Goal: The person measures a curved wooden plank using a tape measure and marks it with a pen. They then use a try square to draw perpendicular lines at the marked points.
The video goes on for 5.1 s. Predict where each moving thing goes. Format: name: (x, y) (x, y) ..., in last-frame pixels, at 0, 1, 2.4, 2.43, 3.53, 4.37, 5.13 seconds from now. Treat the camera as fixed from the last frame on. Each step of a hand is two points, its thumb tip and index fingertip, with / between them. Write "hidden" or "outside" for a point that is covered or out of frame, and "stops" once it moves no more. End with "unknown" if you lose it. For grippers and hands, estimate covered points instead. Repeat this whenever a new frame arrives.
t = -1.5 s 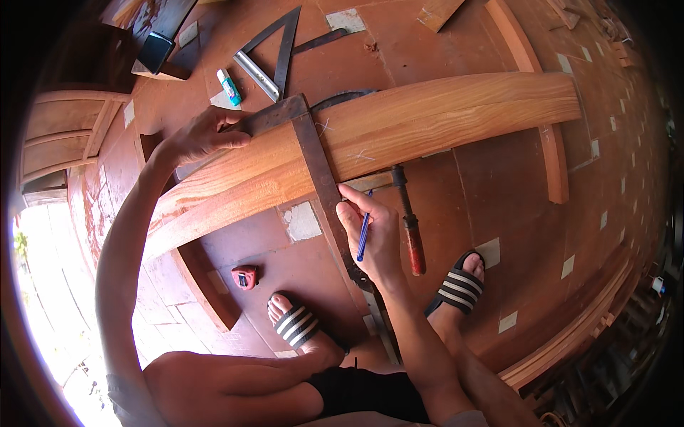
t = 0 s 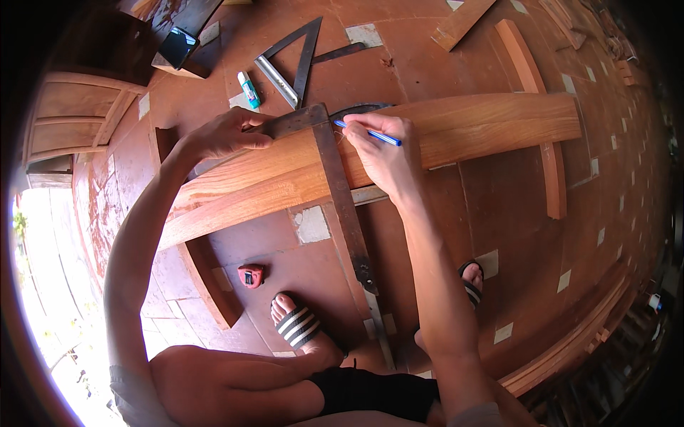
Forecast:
dark metal try square: (328, 149) (328, 149) (347, 145) stops
blue pen: (370, 132) (369, 150) (401, 228) (401, 224) (437, 177) (390, 119) (392, 130)
left hand: (271, 143)/(275, 126) (271, 142)/(273, 127) (293, 136)/(297, 122) stops
right hand: (347, 123)/(347, 123) (344, 141)/(346, 139) (382, 214)/(386, 211) (382, 213)/(386, 210) (411, 156)/(406, 173) (368, 113)/(369, 112) (371, 120)/(372, 122)

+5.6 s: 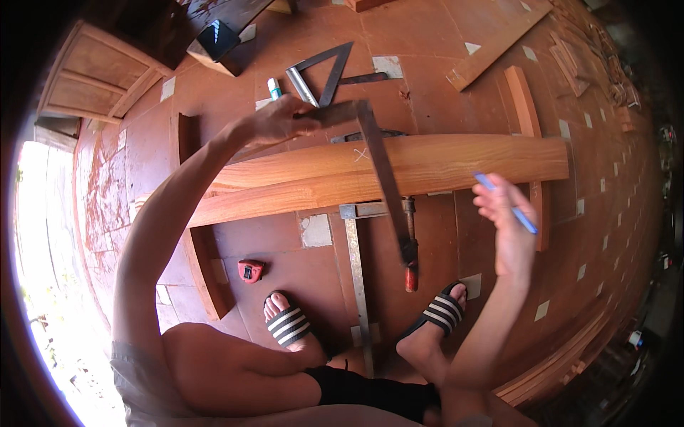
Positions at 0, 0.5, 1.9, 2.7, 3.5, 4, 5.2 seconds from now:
dark metal try square: (374, 141) (222, 41) (265, 171) (264, 173) (262, 192) (264, 203) (267, 199)
blue pen: (507, 204) (303, 62) (320, 120) (319, 122) (226, 166) (231, 190) (228, 185)
left hand: (318, 123)/(310, 122) (233, 33)/(287, 42) (263, 210)/(282, 218) (262, 210)/(279, 219) (263, 209)/(278, 223) (263, 210)/(278, 223) (266, 211)/(282, 219)
right hand: (498, 183)/(486, 176) (241, 79)/(263, 76) (306, 150)/(302, 122) (306, 149)/(300, 122) (221, 188)/(236, 182) (232, 207)/(241, 194) (229, 197)/(235, 189)

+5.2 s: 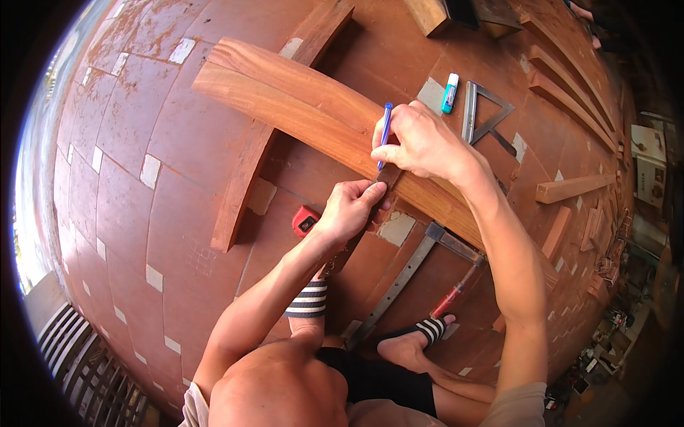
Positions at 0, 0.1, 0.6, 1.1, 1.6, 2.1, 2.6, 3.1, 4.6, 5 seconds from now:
dark metal try square: (391, 174) (393, 169) (391, 171) (406, 144) (400, 141) (388, 131) (389, 130) (389, 130) (370, 163) (367, 166)
blue pen: (385, 136) (392, 126) (389, 131) (426, 86) (470, 149) (461, 138) (460, 138) (461, 139) (361, 123) (357, 129)
left hand: (384, 184)/(388, 201) (384, 184)/(387, 201) (384, 184)/(386, 201) (384, 185)/(386, 202) (377, 180)/(380, 200) (364, 170)/(367, 193) stops
right hand: (378, 149)/(385, 145) (382, 144)/(390, 141) (386, 144)/(393, 142) (416, 101)/(421, 98) (444, 158)/(452, 132) (433, 150)/(444, 122) (433, 150)/(444, 122) (434, 150)/(444, 122) (348, 140)/(358, 133) (350, 145)/(358, 138)

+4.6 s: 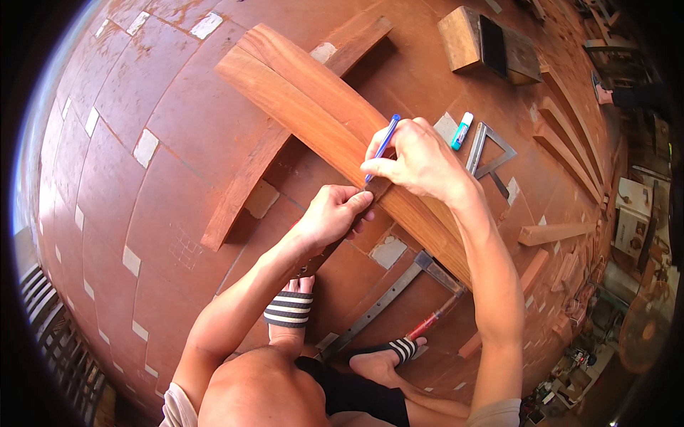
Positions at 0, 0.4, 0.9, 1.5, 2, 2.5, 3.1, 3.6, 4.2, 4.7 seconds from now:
dark metal try square: (379, 188) (376, 190) (394, 167) (399, 157) (585, 210) (531, 264) (488, 269) (490, 275) stops
blue pen: (383, 148) (377, 154) (408, 121) (435, 101) (501, 332) (469, 338) (454, 329) (468, 323) stops
left hand: (372, 191)/(368, 217) (371, 192)/(368, 217) (371, 194)/(367, 218) (370, 193)/(368, 215) (546, 297)/(552, 261) (532, 242)/(548, 231) (489, 246)/(485, 229) (492, 253)/(485, 235) stops
right hand: (367, 163)/(376, 158) (368, 169)/(375, 163) (390, 139)/(397, 138) (421, 110)/(425, 112) (480, 336)/(501, 295) (477, 329)/(466, 316) (457, 321)/(445, 322) (472, 314)/(474, 306) stops

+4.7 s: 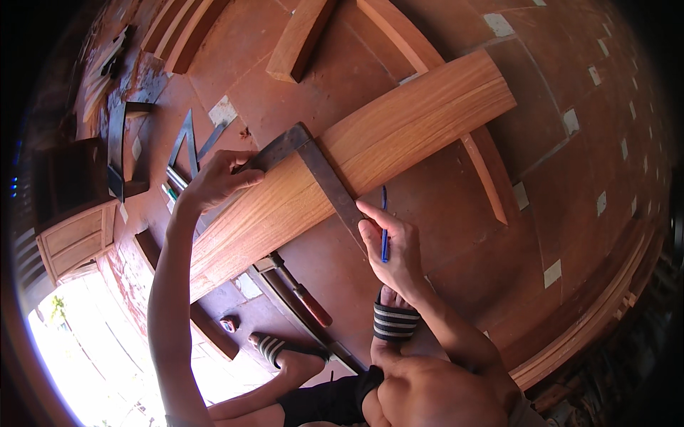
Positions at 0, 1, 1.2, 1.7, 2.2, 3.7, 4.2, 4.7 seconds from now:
dark metal try square: (317, 162) (321, 162) (322, 163) (322, 164) (322, 162) (337, 155) (339, 151) (340, 149)
blue pen: (385, 230) (349, 149) (346, 149) (346, 152) (378, 200) (457, 191) (449, 178) (377, 128)
left hand: (264, 176)/(265, 164) (265, 175)/(266, 164) (266, 175)/(267, 165) (266, 174)/(266, 165) (266, 173)/(265, 165) (281, 164)/(279, 151) (281, 158)/(278, 145) (284, 161)/(284, 147)
right hand: (361, 222)/(360, 202) (326, 140)/(333, 140) (325, 139)/(331, 139) (329, 145)/(333, 148) (355, 192)/(359, 185) (434, 179)/(435, 184) (423, 166)/(424, 168) (356, 121)/(359, 118)

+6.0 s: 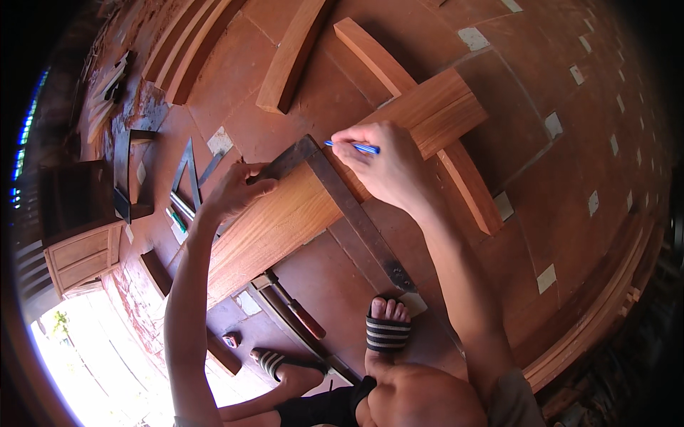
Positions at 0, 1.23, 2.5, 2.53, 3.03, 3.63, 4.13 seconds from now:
dark metal try square: (327, 174) (250, 76) (260, 104) (261, 104) (135, 207) stops
blue pen: (354, 146) (369, 127) (288, 129) (289, 128) (164, 206) (129, 259) (253, 206)
red tape measure: (232, 339) (232, 339) (240, 332) (239, 331) (199, 340) (129, 312) (161, 314)
left hand: (276, 186)/(272, 172) (131, 236)/(141, 234) (256, 324)/(245, 313) (255, 324)/(246, 313) (197, 314)/(209, 305) (145, 292)/(139, 283) (174, 303)/(173, 298)
right hand: (336, 149)/(340, 144) (323, 140)/(343, 112) (291, 139)/(294, 136) (292, 138)/(295, 136) (169, 226)/(167, 216) (145, 280)/(145, 274) (247, 224)/(247, 219)

